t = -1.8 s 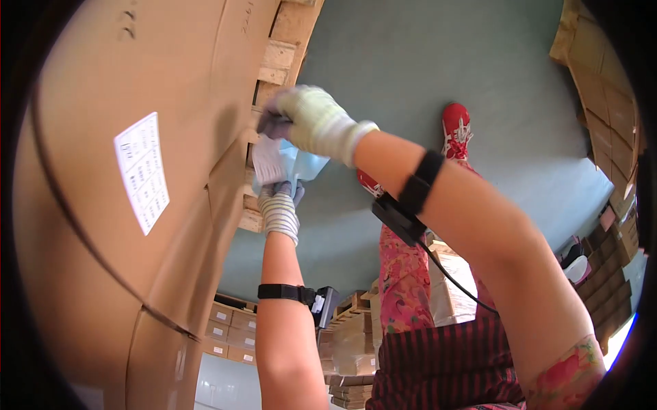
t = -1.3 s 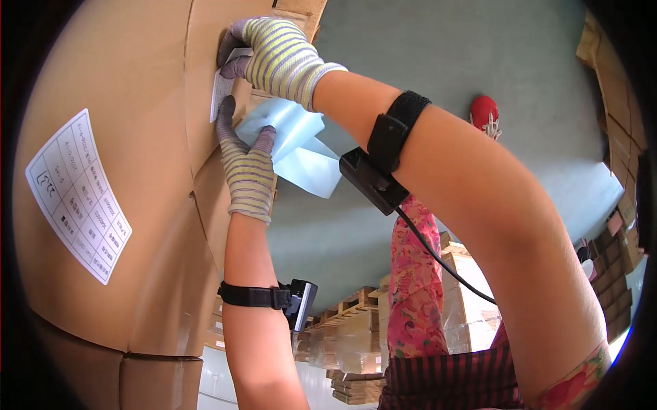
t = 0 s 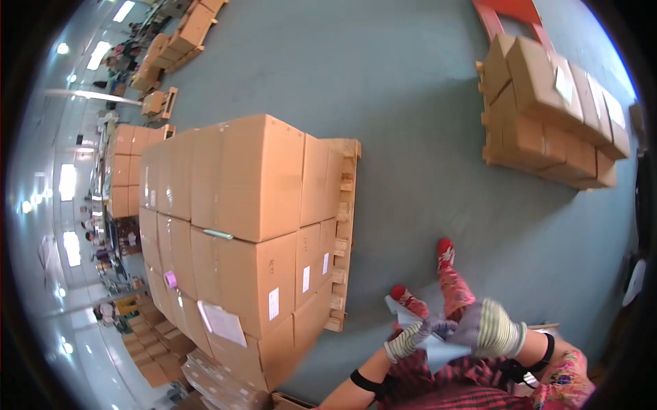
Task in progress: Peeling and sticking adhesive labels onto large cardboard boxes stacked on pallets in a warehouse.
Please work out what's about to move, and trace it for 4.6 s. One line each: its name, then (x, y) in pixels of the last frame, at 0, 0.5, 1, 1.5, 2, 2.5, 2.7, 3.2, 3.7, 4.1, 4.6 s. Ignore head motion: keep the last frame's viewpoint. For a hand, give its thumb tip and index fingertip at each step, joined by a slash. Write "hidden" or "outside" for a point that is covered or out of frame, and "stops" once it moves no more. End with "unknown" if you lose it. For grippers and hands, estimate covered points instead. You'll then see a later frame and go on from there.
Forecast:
light blue label backing paper: (436, 345) (534, 258) outside outside hidden hidden hidden hidden hidden hidden hidden
left hand: (428, 325)/(446, 316) (468, 243)/(469, 207) (446, 36)/(440, 28) outside outside outside unknown
right hand: (464, 341)/(461, 338) (539, 212)/(533, 205) outside outside outside unknown

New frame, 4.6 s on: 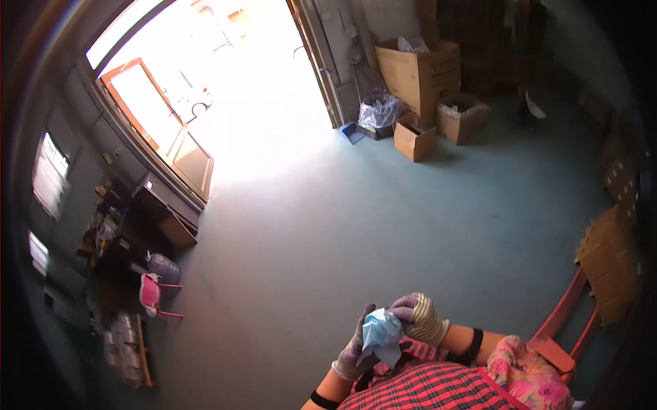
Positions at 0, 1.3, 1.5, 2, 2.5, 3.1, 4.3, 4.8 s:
light blue label backing paper: (382, 334) (356, 57) (363, 72) (337, 74) hidden hidden hidden hidden
brown glazed door leaf with edge bolt: (313, 61) (313, 61) (313, 61) (313, 61) (313, 61) (319, 49) hidden hidden
left hand: (355, 344)/(376, 310) (265, 134)/(266, 139) (250, 192)/(250, 201) (232, 134)/(231, 136) (236, 157)/(235, 162) (225, 120)/(225, 123) (231, 111)/(227, 115) (232, 108)/(230, 111)
right hand: (393, 321)/(390, 317) (355, 59)/(356, 50) (365, 73)/(372, 64) (316, 86)/(319, 86) (293, 68)/(294, 66) (302, 47)/(306, 42) unknown

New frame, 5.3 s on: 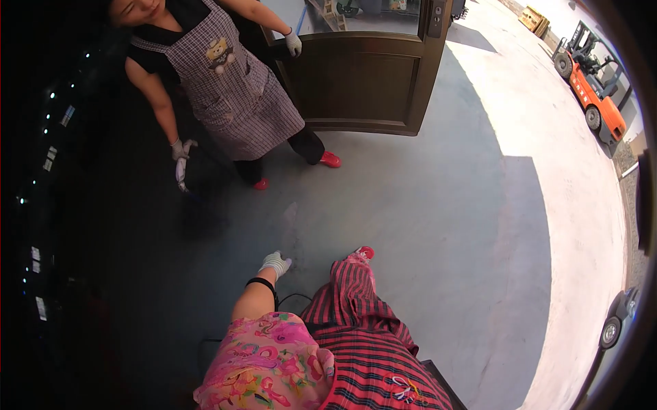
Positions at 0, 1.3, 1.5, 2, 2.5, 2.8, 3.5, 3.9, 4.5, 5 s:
brown glazed door leaf with lock plate: (354, 41) (354, 41) (354, 41) outside outside hidden hidden hidden hidden hidden
brown glazed door leaf with edge bolt: (443, 389) outside outside outside outside hidden hidden hidden hidden hidden
left hand: (290, 260)/(280, 252) (344, 69)/(343, 52) (367, 51)/(367, 34) (441, 13)/(441, 3) (452, 29)/(449, 26) (496, 95)/(490, 90) (465, 219)/(473, 209) (119, 329)/(123, 390) (118, 302)/(100, 326) (117, 239)/(97, 248)
right hand: (576, 383)/(572, 391) outside outside outside (314, 370)/(313, 389) (299, 370)/(298, 380) (191, 367)/(199, 407) unknown

